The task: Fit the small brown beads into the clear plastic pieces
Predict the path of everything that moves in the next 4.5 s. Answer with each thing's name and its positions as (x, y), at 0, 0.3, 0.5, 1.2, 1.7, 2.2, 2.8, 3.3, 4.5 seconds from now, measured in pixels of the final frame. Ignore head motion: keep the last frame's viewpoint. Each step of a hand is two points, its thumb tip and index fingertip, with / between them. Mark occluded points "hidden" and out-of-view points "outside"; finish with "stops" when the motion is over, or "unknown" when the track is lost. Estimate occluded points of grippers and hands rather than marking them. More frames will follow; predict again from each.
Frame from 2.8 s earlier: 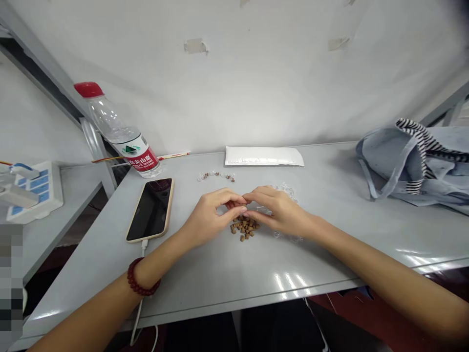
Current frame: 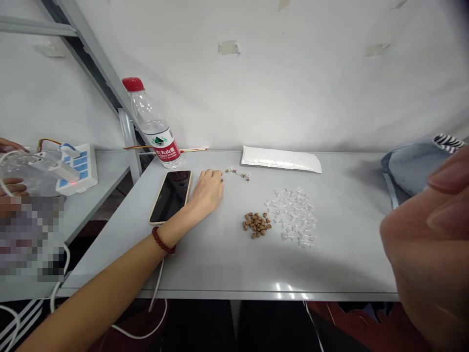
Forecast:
left hand: (220, 182)/(222, 176) (224, 182)/(227, 175) (236, 180)/(241, 176) (254, 199)/(252, 201) (250, 207)/(255, 214) (273, 240)/(275, 231) (252, 218)/(253, 224) (255, 218)/(264, 219) (263, 228)/(266, 221)

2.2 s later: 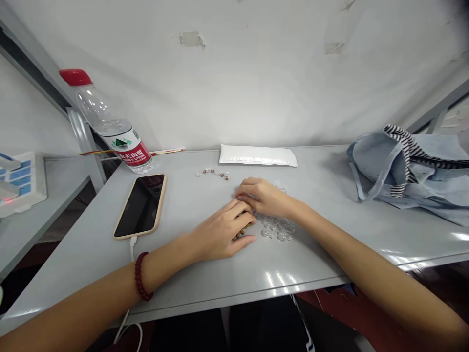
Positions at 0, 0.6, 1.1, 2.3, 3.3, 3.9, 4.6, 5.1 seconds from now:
left hand: (253, 238)/(255, 229) (231, 218)/(233, 224) (233, 218)/(243, 218) (241, 228)/(245, 220) (222, 190)/(222, 205) (219, 217)/(224, 217) (235, 230)/(238, 234) (225, 203)/(225, 209)
right hand: (243, 196)/(238, 203) (241, 194)/(238, 202) (245, 192)/(239, 197) (233, 175)/(227, 178) (229, 199)/(222, 196) (244, 197)/(238, 198) (248, 190)/(240, 194) (221, 175)/(217, 172)

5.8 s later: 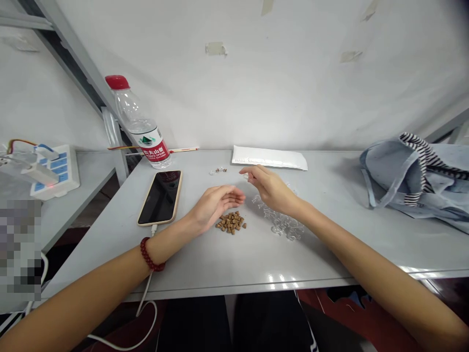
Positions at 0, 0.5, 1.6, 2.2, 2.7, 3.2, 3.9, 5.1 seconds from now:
left hand: (235, 185)/(242, 193) (243, 194)/(245, 192) (231, 204)/(230, 211) (231, 212)/(229, 220) (227, 217)/(225, 219) (212, 179)/(213, 172) (216, 211)/(215, 219) (215, 184)/(218, 187)
right hand: (256, 181)/(240, 175) (248, 185)/(240, 183) (242, 200)/(237, 201) (242, 205)/(235, 207) (250, 190)/(249, 191) (264, 184)/(257, 185) (263, 194)/(255, 197) (254, 194)/(248, 199)

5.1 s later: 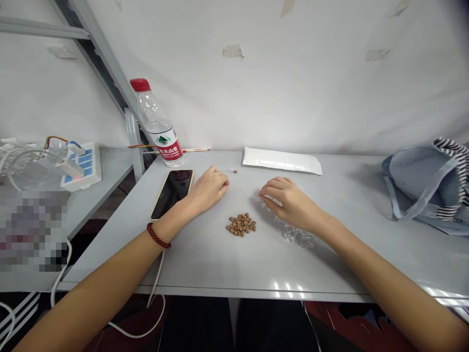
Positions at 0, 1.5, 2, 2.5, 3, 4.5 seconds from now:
left hand: (225, 184)/(228, 188) (241, 214)/(243, 212) (232, 181)/(237, 170) (224, 180)/(226, 167) (243, 198)/(246, 188) (242, 211)/(245, 213)
right hand: (264, 197)/(258, 201) (270, 185)/(268, 189) (267, 198)/(270, 202) (271, 201)/(271, 203) (260, 199)/(253, 192) (248, 218)/(250, 218)

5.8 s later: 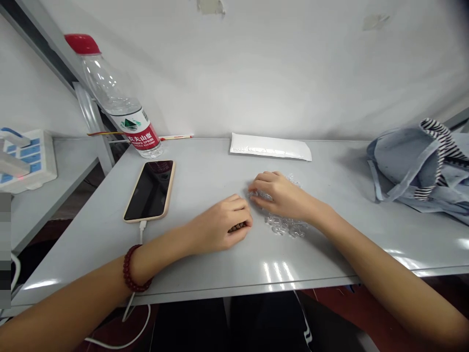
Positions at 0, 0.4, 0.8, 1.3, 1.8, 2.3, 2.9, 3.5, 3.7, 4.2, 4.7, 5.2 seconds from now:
clear plastic piece with brown bead: hidden hidden hidden hidden (238, 195) (237, 205) (231, 187) (240, 184) (240, 184) (246, 194) (246, 190) (242, 204)
left hand: (249, 226)/(250, 235) (234, 205)/(239, 206) (216, 193)/(222, 197) (215, 199)/(212, 206) (235, 197)/(235, 199) (238, 207)/(233, 208) (230, 186)/(228, 181) (221, 209)/(229, 208) (222, 210)/(230, 210) (229, 207)/(235, 208) (236, 192)/(236, 189) (241, 203)/(240, 201)
right hand: (254, 196)/(249, 197) (255, 198)/(249, 196) (252, 196)/(246, 195) (252, 193)/(240, 191) (246, 199)/(237, 199) (248, 206)/(232, 205) (261, 178)/(258, 185) (269, 193)/(257, 195) (268, 189)/(256, 192) (254, 195)/(246, 196) (250, 188)/(247, 185) (247, 206)/(244, 204)

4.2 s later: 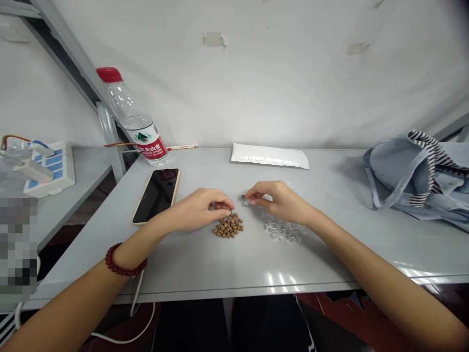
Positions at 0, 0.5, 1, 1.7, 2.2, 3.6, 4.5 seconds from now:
clear plastic piece with brown bead: (245, 198) (245, 195) (240, 208) (239, 199) (240, 185) stops
left hand: (229, 211)/(235, 212) (235, 196)/(235, 194) (239, 207)/(239, 205) (239, 199)/(239, 197) (226, 197)/(229, 197) (223, 217)/(224, 223) (240, 221)/(233, 218)
right hand: (252, 199)/(245, 200) (248, 193)/(245, 190) (245, 209)/(242, 208) (243, 198)/(242, 194) (264, 202)/(256, 195) (253, 208)/(240, 205) (245, 213)/(233, 217)

